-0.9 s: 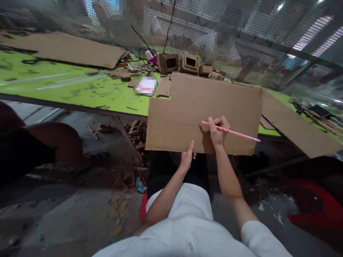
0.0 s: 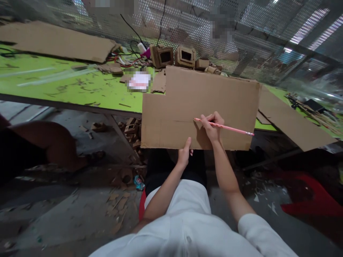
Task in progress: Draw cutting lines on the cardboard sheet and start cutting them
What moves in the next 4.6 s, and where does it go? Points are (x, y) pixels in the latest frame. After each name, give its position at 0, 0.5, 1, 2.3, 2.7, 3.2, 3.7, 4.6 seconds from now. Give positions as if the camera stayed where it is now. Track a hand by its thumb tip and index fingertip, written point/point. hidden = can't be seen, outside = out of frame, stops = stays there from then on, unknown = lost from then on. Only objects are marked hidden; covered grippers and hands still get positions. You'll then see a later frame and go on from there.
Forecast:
pink pencil: (225, 127) (224, 125) (227, 126) (229, 125) (230, 125) (230, 125) (230, 124) (230, 115)
right hand: (201, 115)/(207, 123) (201, 114)/(207, 122) (206, 114)/(210, 123) (208, 114)/(213, 123) stops

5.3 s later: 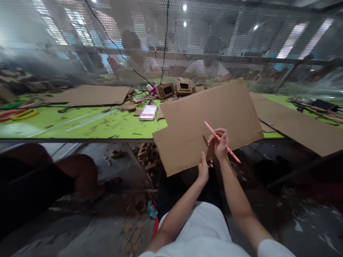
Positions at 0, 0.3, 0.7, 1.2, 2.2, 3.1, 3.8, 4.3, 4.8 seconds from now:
notched cardboard sheet: (207, 125) (207, 124) (205, 129) stops
pink pencil: (222, 142) (222, 146) (227, 157) (223, 157) (224, 135) (223, 159) (223, 160) (221, 161) (220, 164)
left hand: (204, 153)/(208, 156) (191, 158)/(193, 158) (196, 169)/(200, 171) (194, 169)/(198, 171) (196, 172)/(201, 174) (195, 170)/(200, 173) stops
right hand: (223, 134)/(214, 133) (213, 136)/(210, 135) (209, 140)/(208, 145) (204, 142)/(207, 150) (222, 139)/(225, 131) (205, 146)/(208, 154) (205, 145)/(208, 154) stops

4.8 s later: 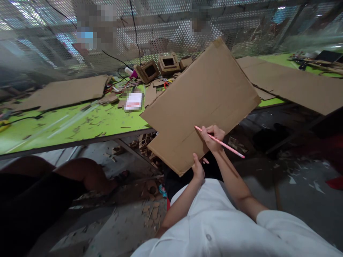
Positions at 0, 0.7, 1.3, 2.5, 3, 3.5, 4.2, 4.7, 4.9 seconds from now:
notched cardboard sheet: (199, 109) (199, 109) (199, 108) (199, 108) (199, 108) (199, 110) (188, 109) (201, 117) (206, 120)
pink pencil: (220, 142) (221, 145) (220, 145) (220, 141) (221, 140) (220, 142) (231, 137) (220, 137) (219, 136)
left hand: (196, 152)/(200, 152) (196, 152)/(199, 152) (196, 152)/(200, 152) (197, 152)/(200, 153) (197, 152)/(200, 152) (196, 152)/(200, 152) (175, 149)/(176, 146) unknown
right hand: (203, 127)/(206, 135) (207, 128)/(209, 137) (206, 128)/(208, 137) (201, 128)/(206, 136) (202, 129)/(207, 137) (204, 127)/(207, 135) (218, 122)/(216, 122) (208, 125)/(205, 123) (207, 123)/(204, 123)

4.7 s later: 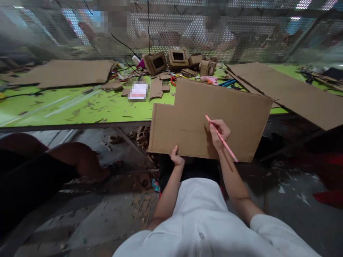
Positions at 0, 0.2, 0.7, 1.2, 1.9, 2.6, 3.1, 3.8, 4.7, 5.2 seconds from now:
notched cardboard sheet: (204, 117) (209, 121) (204, 114) (198, 116) (199, 116) (198, 116) (198, 117) stops
pink pencil: (221, 138) (221, 137) (220, 126) (226, 133) (222, 131) (222, 132) (221, 134) (225, 135) (221, 136) (220, 137)
right hand: (211, 125)/(208, 124) (210, 124)/(207, 123) (203, 113)/(199, 118) (199, 124)/(208, 131) (197, 124)/(205, 130) (198, 124)/(205, 131) (198, 124)/(205, 131) (203, 122)/(208, 132) (199, 125)/(205, 133) (200, 125)/(206, 134)

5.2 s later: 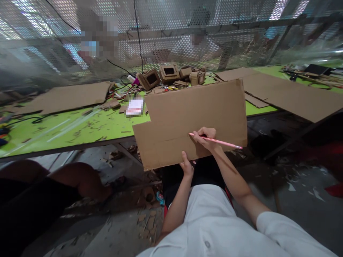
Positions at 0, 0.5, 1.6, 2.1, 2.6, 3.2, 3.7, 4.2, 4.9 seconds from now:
pink pencil: (215, 141) (217, 141) (217, 140) (224, 138) (219, 138) (220, 139) (220, 139) (222, 139) (223, 138)
right hand: (195, 131)/(202, 139) (197, 130)/(203, 138) (197, 131)/(202, 138) (201, 127)/(207, 136) (197, 129)/(204, 136) (199, 129)/(205, 136) (198, 129)/(205, 136) (200, 129)/(207, 136) (202, 129)/(208, 136)

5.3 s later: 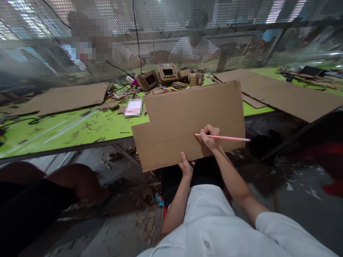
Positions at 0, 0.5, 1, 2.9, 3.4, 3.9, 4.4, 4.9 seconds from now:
notched cardboard sheet: (191, 126) (193, 131) (189, 133) (191, 123) (189, 124) (187, 125) (188, 120) (188, 119)
pink pencil: (222, 137) (211, 122) (226, 137) (207, 155) (208, 156) (228, 123) (212, 127) (209, 133)
left hand: (181, 151)/(181, 150) (183, 154)/(186, 153) (185, 156)/(190, 155) (197, 157)/(198, 155) unknown
right hand: (201, 129)/(207, 136) (210, 124)/(211, 114) (215, 132)/(215, 132) (193, 145)/(195, 146) (193, 146)/(195, 147) (219, 136)/(210, 136) (210, 141)/(210, 127) (202, 129)/(200, 131)

